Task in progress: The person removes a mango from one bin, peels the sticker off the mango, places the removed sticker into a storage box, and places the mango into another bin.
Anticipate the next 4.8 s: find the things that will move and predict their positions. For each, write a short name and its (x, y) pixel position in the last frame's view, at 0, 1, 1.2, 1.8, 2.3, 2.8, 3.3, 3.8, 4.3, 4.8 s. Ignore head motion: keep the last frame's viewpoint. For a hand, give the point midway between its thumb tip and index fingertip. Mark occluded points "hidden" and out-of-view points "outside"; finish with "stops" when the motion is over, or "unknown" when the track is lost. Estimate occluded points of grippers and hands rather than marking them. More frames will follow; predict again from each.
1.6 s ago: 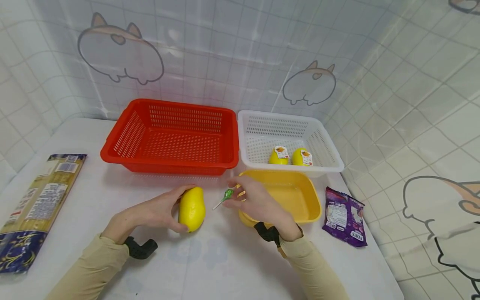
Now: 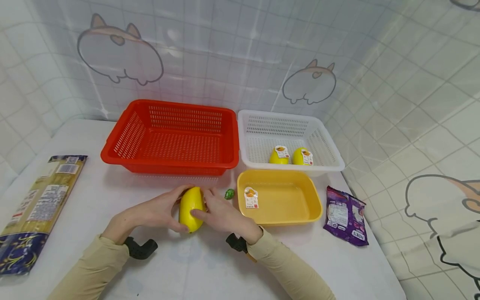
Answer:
yellow mango: (192, 209) (191, 210) (191, 210) (190, 210) (190, 211) (189, 210) (187, 211) (187, 212) (185, 212) (177, 200)
left hand: (186, 209) (176, 198) (168, 191) (133, 163) (107, 143) (99, 146) stops
right hand: (185, 196) (183, 199) (184, 200) (183, 202) (182, 202) (181, 202) (179, 204) (177, 204) (176, 202) (167, 191)

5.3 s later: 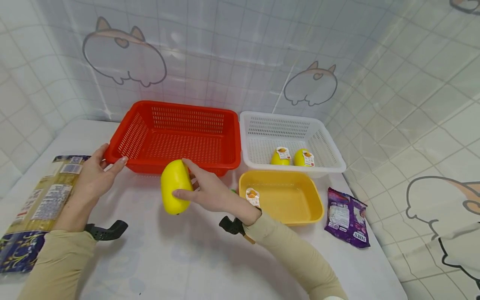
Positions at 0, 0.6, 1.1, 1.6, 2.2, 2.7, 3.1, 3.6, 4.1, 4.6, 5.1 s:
yellow mango: (176, 187) (168, 170) (159, 159) (157, 150) (156, 143) (157, 139) (159, 134) (164, 129) (174, 133) (176, 141) (177, 144)
right hand: (169, 176) (161, 158) (152, 147) (149, 139) (147, 132) (146, 129) (149, 124) (157, 118) (167, 123) (172, 135) (173, 139)

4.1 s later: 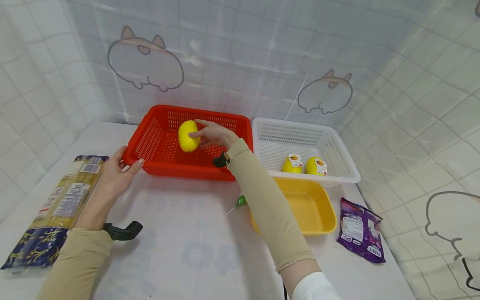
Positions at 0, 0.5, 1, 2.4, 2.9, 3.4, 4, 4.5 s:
yellow mango: (189, 137) (191, 145) (191, 148) stops
right hand: (182, 127) (186, 138) (187, 142) (189, 133) (191, 128) (200, 135) (218, 146) (228, 153)

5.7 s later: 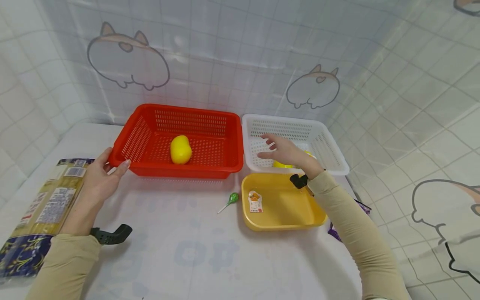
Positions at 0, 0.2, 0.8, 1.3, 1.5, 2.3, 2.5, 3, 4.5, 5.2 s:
yellow mango with sticker: (283, 163) (283, 163) (283, 163) (283, 163) (283, 163) (283, 163) (283, 161) (282, 160) (283, 155) (285, 149)
right hand: (253, 146) (259, 145) (271, 142) (275, 144) (275, 145) (276, 155) (275, 157) (272, 159) (273, 152) (277, 144)

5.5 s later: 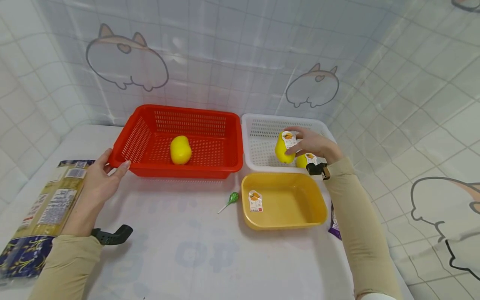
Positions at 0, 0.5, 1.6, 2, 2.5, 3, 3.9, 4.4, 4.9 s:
yellow mango with sticker: (286, 148) (289, 148) (275, 163) (270, 167) (265, 173) (259, 177) (232, 193) (214, 202) (205, 211)
left hand: (109, 153) (109, 153) (108, 153) (108, 153) (108, 152) (108, 153) (110, 150) (131, 151) (173, 182)
right hand: (279, 142) (284, 142) (270, 158) (265, 162) (260, 167) (252, 171) (223, 189) (205, 198) (195, 206)

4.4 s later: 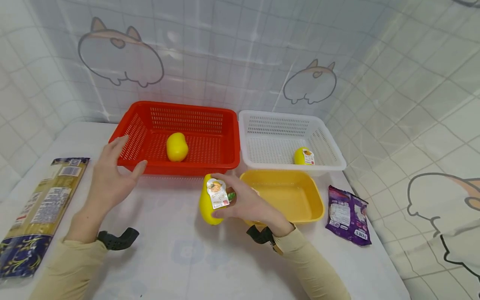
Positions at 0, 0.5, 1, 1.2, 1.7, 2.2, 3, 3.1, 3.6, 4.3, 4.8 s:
yellow mango with sticker: (212, 199) (202, 208) (200, 213) stops
left hand: (126, 149) (169, 179) (180, 203) (183, 205) (191, 209) (194, 211) stops
right hand: (203, 196) (192, 204) (189, 210) (190, 209) (191, 208) (192, 204) (200, 200) stops

